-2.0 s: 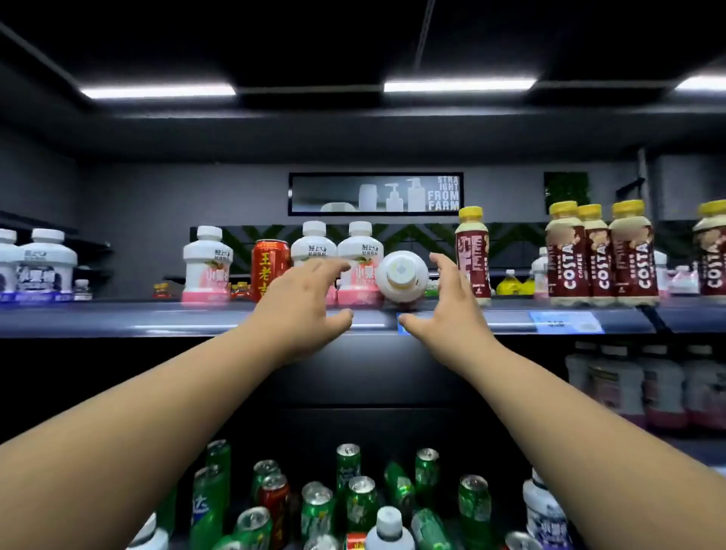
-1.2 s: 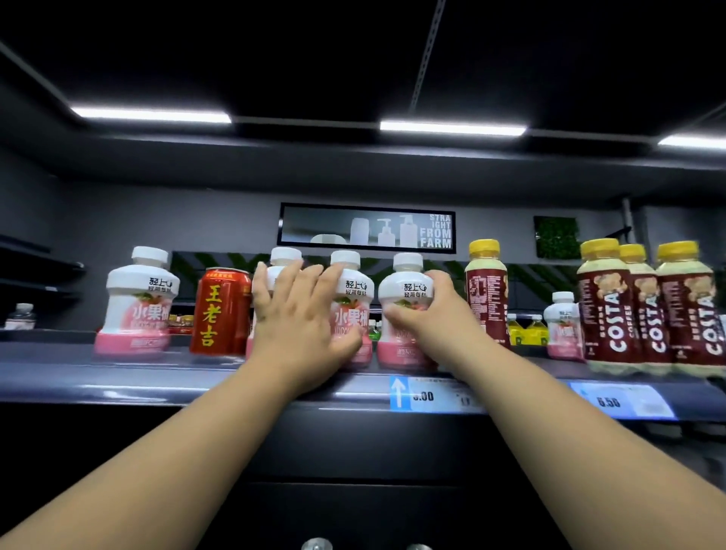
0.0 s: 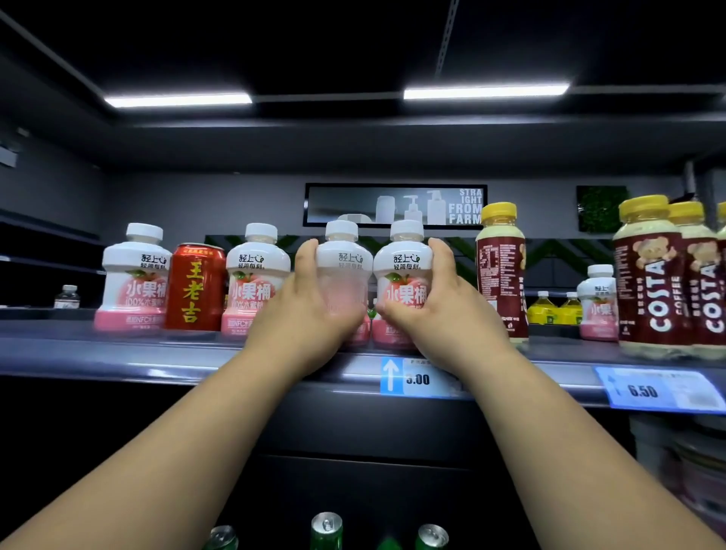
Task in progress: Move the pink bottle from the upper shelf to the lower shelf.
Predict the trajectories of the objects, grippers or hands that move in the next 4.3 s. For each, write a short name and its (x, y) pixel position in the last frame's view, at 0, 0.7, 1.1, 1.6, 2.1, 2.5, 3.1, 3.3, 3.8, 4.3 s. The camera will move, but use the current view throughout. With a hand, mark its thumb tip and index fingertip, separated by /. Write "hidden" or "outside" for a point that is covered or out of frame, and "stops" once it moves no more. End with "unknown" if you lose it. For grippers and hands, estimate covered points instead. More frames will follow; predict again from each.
pink and white juice bottle: (404, 286) (401, 280) (412, 263) (723, 456) outside outside outside outside outside outside
pink and white juice bottle: (341, 284) (339, 282) (330, 245) (688, 480) outside outside outside outside outside outside
left hand: (362, 301)/(315, 236) (357, 302)/(302, 234) (360, 283)/(289, 196) outside/(603, 389) outside outside outside outside outside outside
right hand: (376, 298)/(433, 234) (372, 317)/(438, 225) (374, 312)/(452, 198) outside outside outside outside outside outside outside

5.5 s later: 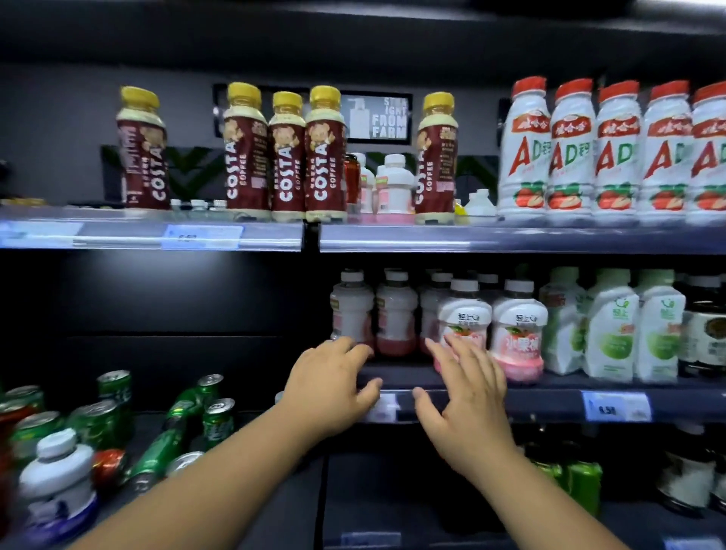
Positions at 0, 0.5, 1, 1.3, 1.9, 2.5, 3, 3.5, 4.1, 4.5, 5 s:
left hand: (380, 379)/(369, 352) (188, 451)/(183, 440) outside outside outside outside outside outside outside outside outside
right hand: (418, 392)/(426, 345) (243, 427)/(250, 402) (25, 518)/(55, 482) outside outside outside outside outside outside outside outside

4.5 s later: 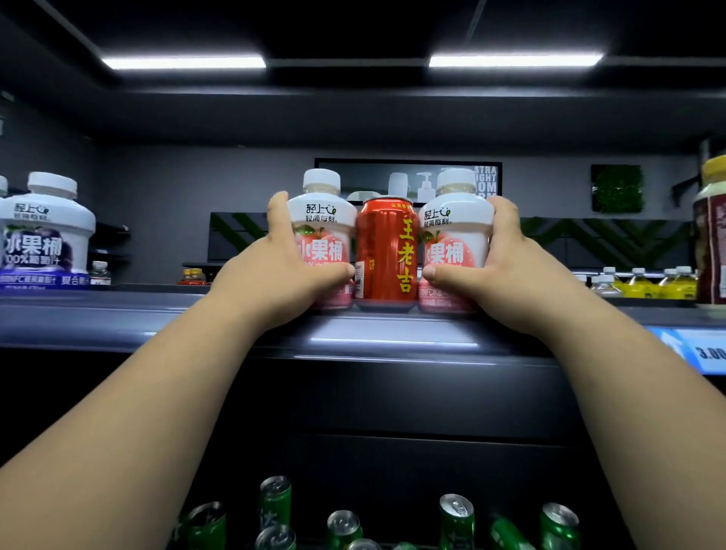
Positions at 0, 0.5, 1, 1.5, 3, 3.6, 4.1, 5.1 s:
pink and white juice bottle: (455, 242) (455, 244) (479, 218) (503, 215) outside outside outside outside
pink and white juice bottle: (321, 240) (320, 242) (305, 209) (327, 210) outside outside outside outside
left hand: (348, 262)/(286, 188) (341, 261)/(292, 200) (339, 237)/(283, 196) (366, 243)/(307, 191) outside outside outside outside
right hand: (425, 268)/(486, 195) (435, 265)/(476, 201) (459, 237)/(494, 189) (500, 245)/(527, 161) outside outside outside outside

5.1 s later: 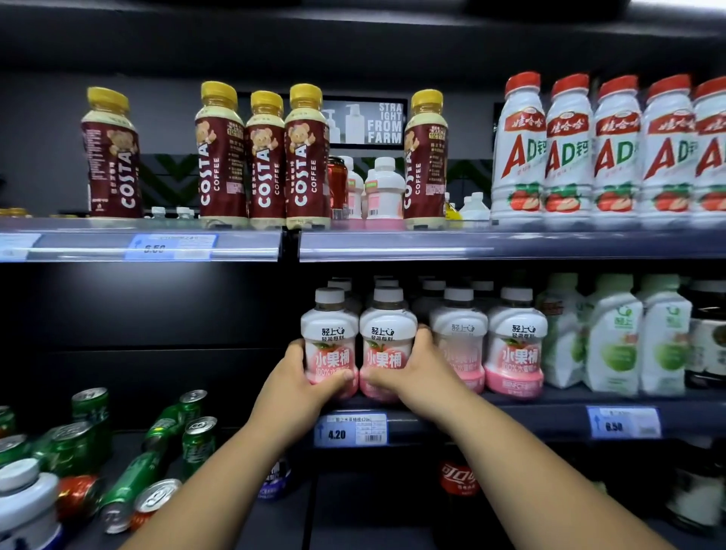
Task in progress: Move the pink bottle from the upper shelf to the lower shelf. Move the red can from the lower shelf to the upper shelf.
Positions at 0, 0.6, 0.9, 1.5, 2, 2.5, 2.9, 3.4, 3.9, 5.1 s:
pink and white juice bottle: (329, 344) (334, 342) (344, 345) (344, 345) (344, 345) (344, 345) (344, 345) hidden hidden hidden
red herbal tea can: (76, 496) (76, 496) (76, 496) (76, 496) (76, 496) (76, 496) (76, 496) (76, 496) (76, 496) (93, 493)
left hand: (352, 374)/(323, 352) (359, 371)/(332, 355) (365, 396)/(313, 341) (420, 443)/(416, 376) (416, 452)/(408, 380) (362, 472)/(356, 408) (157, 547)/(172, 500) outside outside outside
right hand: (361, 372)/(404, 342) (423, 376)/(426, 354) (445, 396)/(455, 352) (497, 363)/(543, 344) (446, 438)/(463, 375) (404, 436)/(418, 364) (205, 543)/(235, 467) outside outside (37, 523)/(88, 467)

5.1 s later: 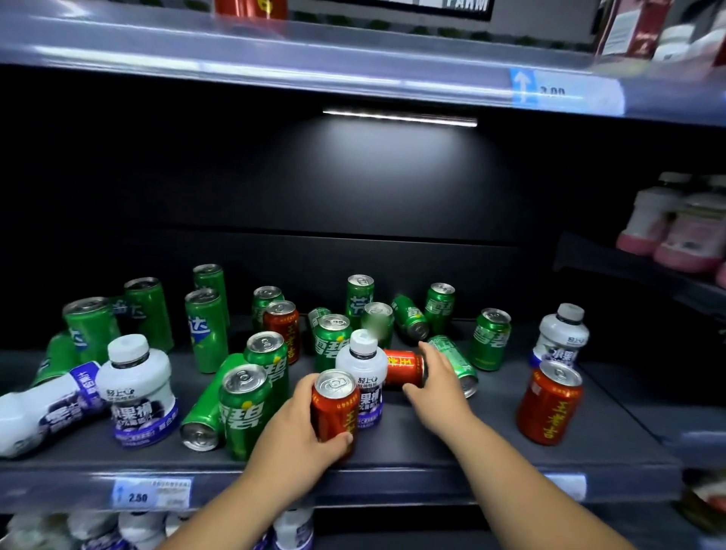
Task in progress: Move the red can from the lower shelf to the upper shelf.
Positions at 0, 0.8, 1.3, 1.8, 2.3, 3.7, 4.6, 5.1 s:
red herbal tea can: (251, 8) (251, 8) (251, 8) (251, 8) (251, 8) (251, 8) outside outside
red herbal tea can: (335, 412) (371, 368) (579, 159) outside outside outside stops
red herbal tea can: (399, 367) (441, 348) (669, 168) outside outside outside outside outside
left hand: (352, 438)/(330, 376) (416, 396)/(370, 336) (706, 166)/(632, 76) outside outside outside outside outside
right hand: (407, 389)/(420, 346) (456, 351)/(471, 298) outside outside outside outside outside outside

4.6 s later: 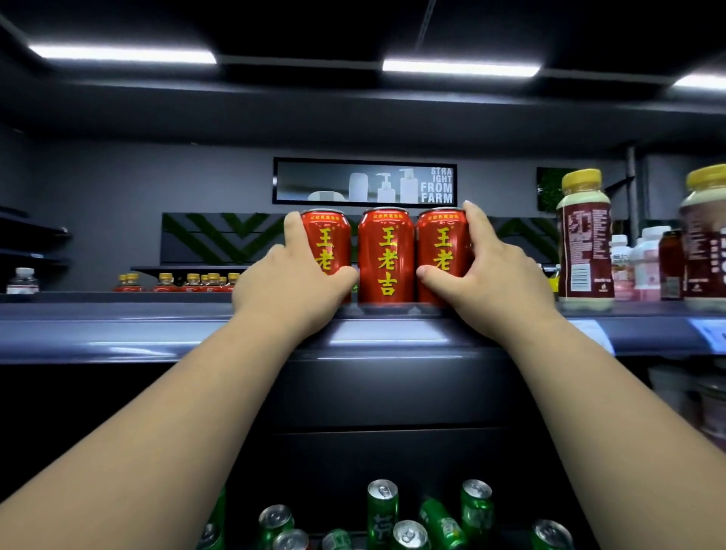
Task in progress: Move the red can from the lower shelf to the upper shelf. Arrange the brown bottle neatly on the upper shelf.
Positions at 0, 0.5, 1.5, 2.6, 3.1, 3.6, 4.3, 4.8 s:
red herbal tea can: (324, 254) (330, 255) (342, 254) hidden hidden hidden hidden hidden
brown Costa coffee bottle: (585, 240) (585, 240) (585, 240) (660, 238) (663, 238) (656, 238) (666, 236) (662, 235)
left hand: (346, 262)/(294, 209) (347, 259)/(302, 212) (380, 270)/(334, 201) (710, 268)/(639, 234) (708, 274)/(645, 235) (696, 275)/(639, 229) (711, 273)/(645, 238) (702, 270)/(646, 229)
right hand: (420, 266)/(468, 199) (426, 267)/(470, 200) (465, 266)/(489, 214) outside outside outside outside outside

